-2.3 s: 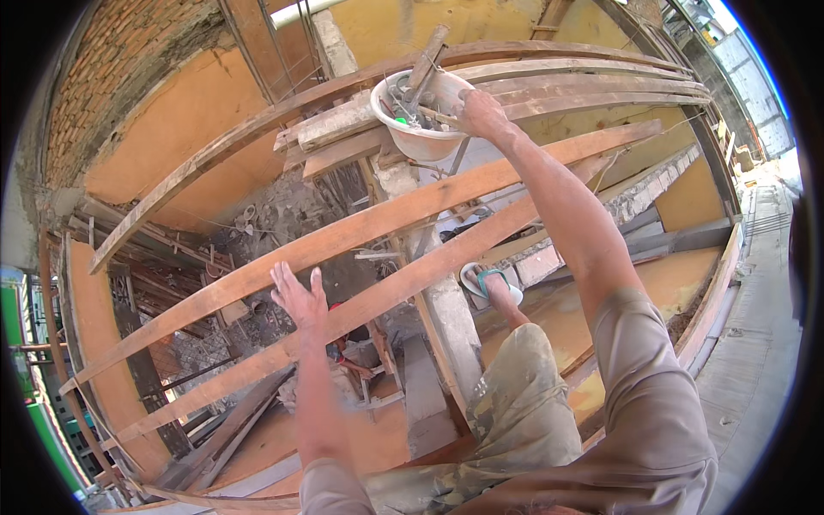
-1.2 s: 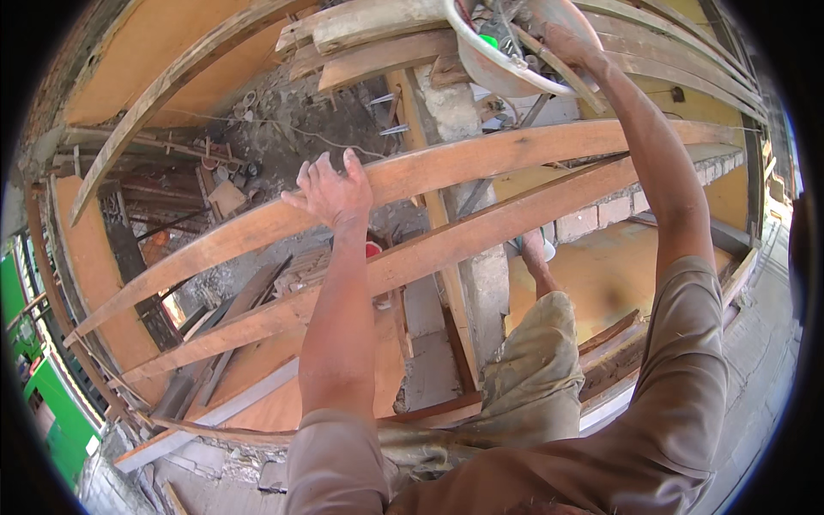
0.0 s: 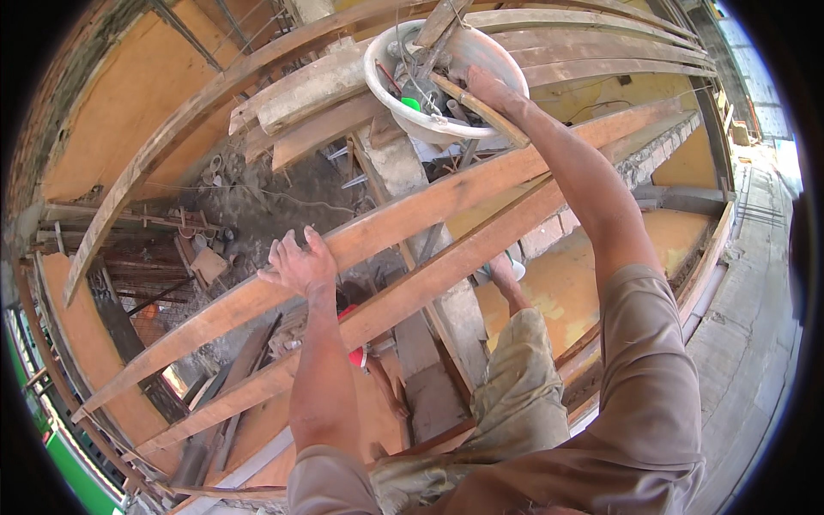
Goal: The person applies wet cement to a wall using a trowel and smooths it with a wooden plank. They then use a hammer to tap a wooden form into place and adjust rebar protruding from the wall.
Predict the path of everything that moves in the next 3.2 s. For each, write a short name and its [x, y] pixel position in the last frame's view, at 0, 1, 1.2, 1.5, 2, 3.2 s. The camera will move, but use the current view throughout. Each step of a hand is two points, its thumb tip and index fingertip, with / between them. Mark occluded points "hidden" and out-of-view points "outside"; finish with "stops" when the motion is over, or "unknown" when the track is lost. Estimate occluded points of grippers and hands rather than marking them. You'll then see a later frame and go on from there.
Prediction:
right hand: [458, 91]/[455, 89] [468, 69]/[461, 50] [486, 61]/[466, 42] [474, 78]/[466, 74] [457, 76]/[457, 77] [453, 84]/[462, 94]

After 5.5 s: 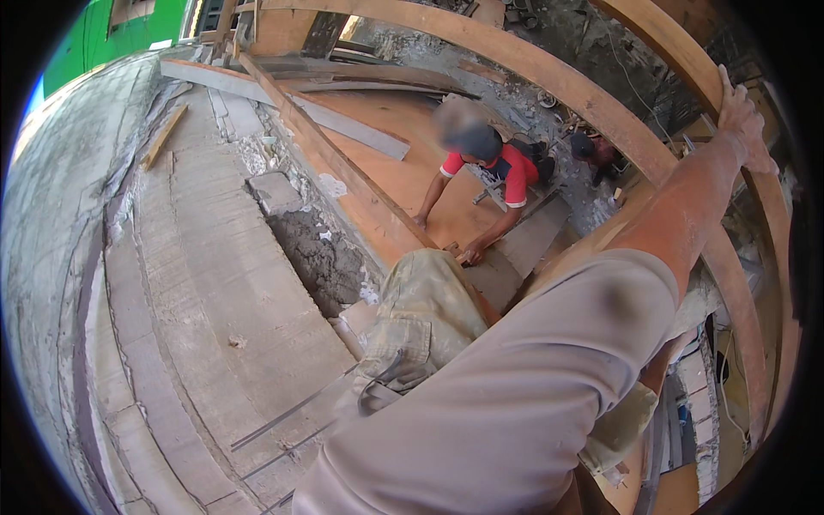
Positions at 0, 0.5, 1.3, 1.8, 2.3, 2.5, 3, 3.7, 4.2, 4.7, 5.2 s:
claw hammer with wooden handle: hidden hidden hidden hidden [541, 338] [468, 343] [438, 350] [456, 361] [402, 330] [391, 326] [440, 323]
bunch of nails: hidden hidden hidden hidden hidden [466, 371] hidden hidden hidden [382, 336] [366, 304]
left hand: [768, 175]/[750, 126] [767, 177]/[755, 117] [759, 186]/[761, 128] [737, 268]/[736, 196] [521, 343]/[542, 335] [460, 312]/[471, 315] [417, 328]/[449, 313] [435, 333]/[464, 319] [393, 292]/[410, 286] [361, 281]/[392, 300] [357, 275]/[362, 283]

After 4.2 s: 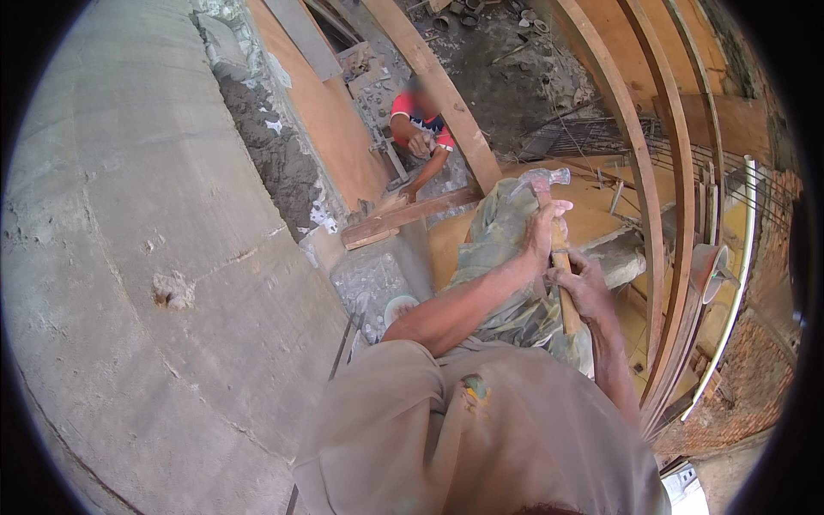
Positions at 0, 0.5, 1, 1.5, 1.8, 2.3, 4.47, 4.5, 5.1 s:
claw hammer with wooden handle: [558, 247] [531, 243] [567, 244] [578, 248] [588, 281] [592, 315] [435, 142] [431, 144] [384, 150]
bunch of nails: hidden [515, 254] [364, 220] [378, 173] [387, 162] [397, 154] hidden hidden hidden
left hand: [561, 209]/[568, 207] [510, 187]/[536, 216] [357, 178]/[362, 190] [346, 152]/[366, 153] [358, 146]/[371, 146] [382, 144]/[382, 142] [438, 120]/[423, 112] [434, 120]/[419, 114] [391, 138]/[392, 139]
right hand: [552, 276]/[550, 262] [527, 268]/[530, 259] [562, 281]/[565, 271] [573, 279]/[574, 271] [580, 306]/[581, 300] [585, 332]/[586, 329] [506, 280]/[520, 255] [506, 281]/[519, 256] [516, 288]/[524, 261]

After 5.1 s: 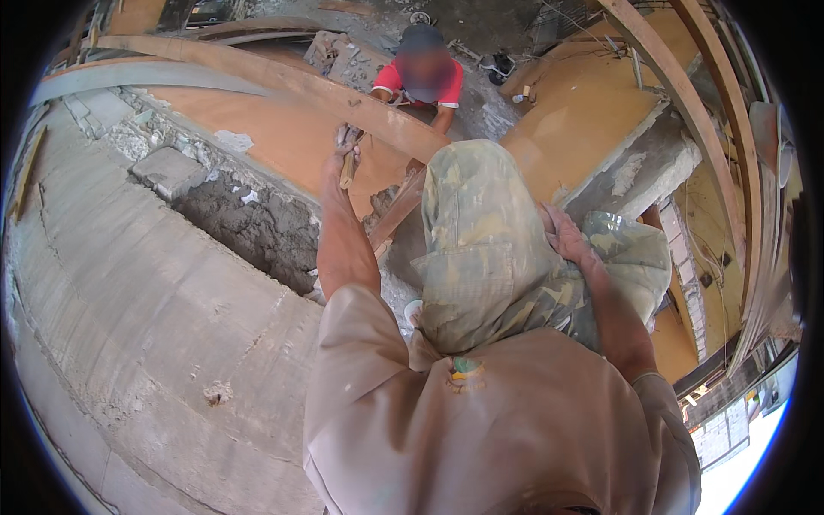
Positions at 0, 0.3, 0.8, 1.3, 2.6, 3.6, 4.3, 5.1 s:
long wooden beam: [354, 109] [354, 109] [417, 141] [374, 115] [469, 155] [458, 136] [455, 114] [481, 81]
left hand: [347, 144]/[351, 143] [326, 133]/[331, 136] [390, 103]/[341, 99] [396, 105]/[356, 95] [362, 270]/[349, 276] [360, 274]/[349, 277] [362, 282]/[346, 282] [360, 281]/[346, 281]
right hand: [547, 236]/[545, 201] [546, 237]/[543, 203] [531, 231]/[537, 206] [536, 233]/[546, 213] [523, 200]/[536, 186] [530, 203]/[541, 188] [526, 188]/[537, 174] [557, 155]/[565, 147]

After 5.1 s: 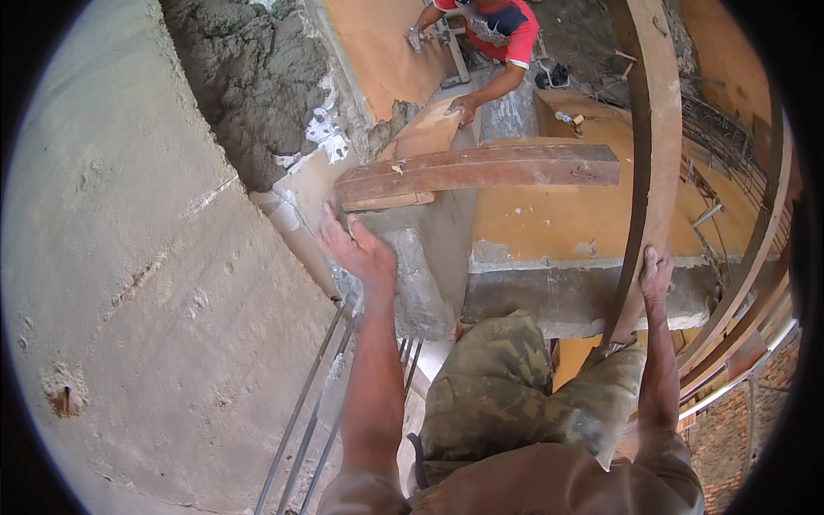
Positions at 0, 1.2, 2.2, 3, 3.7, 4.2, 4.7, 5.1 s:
long wooden beam: [659, 129] [651, 141] [632, 162] stops
wooden form of plank and reddish crosspiece: [476, 167] [476, 167] [476, 167] [485, 149] [473, 152] [463, 155] [461, 163] [462, 167]
left hand: [352, 218]/[328, 202] [366, 216]/[362, 201] [353, 228]/[319, 205] [345, 238]/[313, 210] [345, 242]/[311, 215] [344, 241]/[302, 221] [344, 234]/[305, 218] [345, 235]/[309, 212]
right hand: [650, 246]/[650, 239] [643, 247]/[653, 237] [616, 228]/[665, 187] [497, 160]/[483, 142] [502, 170]/[482, 142] [503, 172]/[477, 144] [508, 180]/[483, 153] [503, 182]/[479, 155]

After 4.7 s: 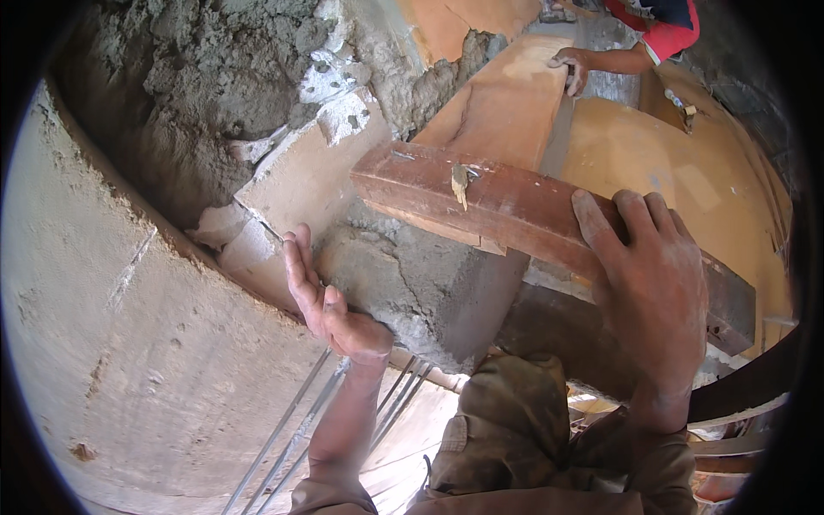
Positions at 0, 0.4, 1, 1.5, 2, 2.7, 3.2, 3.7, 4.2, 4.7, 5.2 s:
wooden form of plank and reddish crosspiece: [547, 219] [547, 235] [535, 232] [557, 235] [574, 231] [544, 210] [556, 205] [570, 208] [584, 236] [582, 244] [587, 248]
left hand: [327, 289]/[285, 240] [334, 281]/[289, 232] [342, 273]/[283, 243] [333, 270]/[283, 236] [348, 226]/[309, 185] [419, 311]/[361, 295] [430, 281]/[369, 268] [440, 275]/[362, 274] [439, 288]/[363, 284] [435, 290]/[362, 291] [386, 315]/[335, 289]
right hand: [613, 260]/[594, 200] [605, 268]/[586, 208] [592, 257]/[568, 195] [588, 246]/[571, 200] [571, 236]/[559, 200] [572, 227]/[563, 187] [580, 212]/[568, 167] [568, 225]/[561, 181] [567, 242]/[559, 214] [555, 236]/[545, 216] [548, 251]/[534, 222]

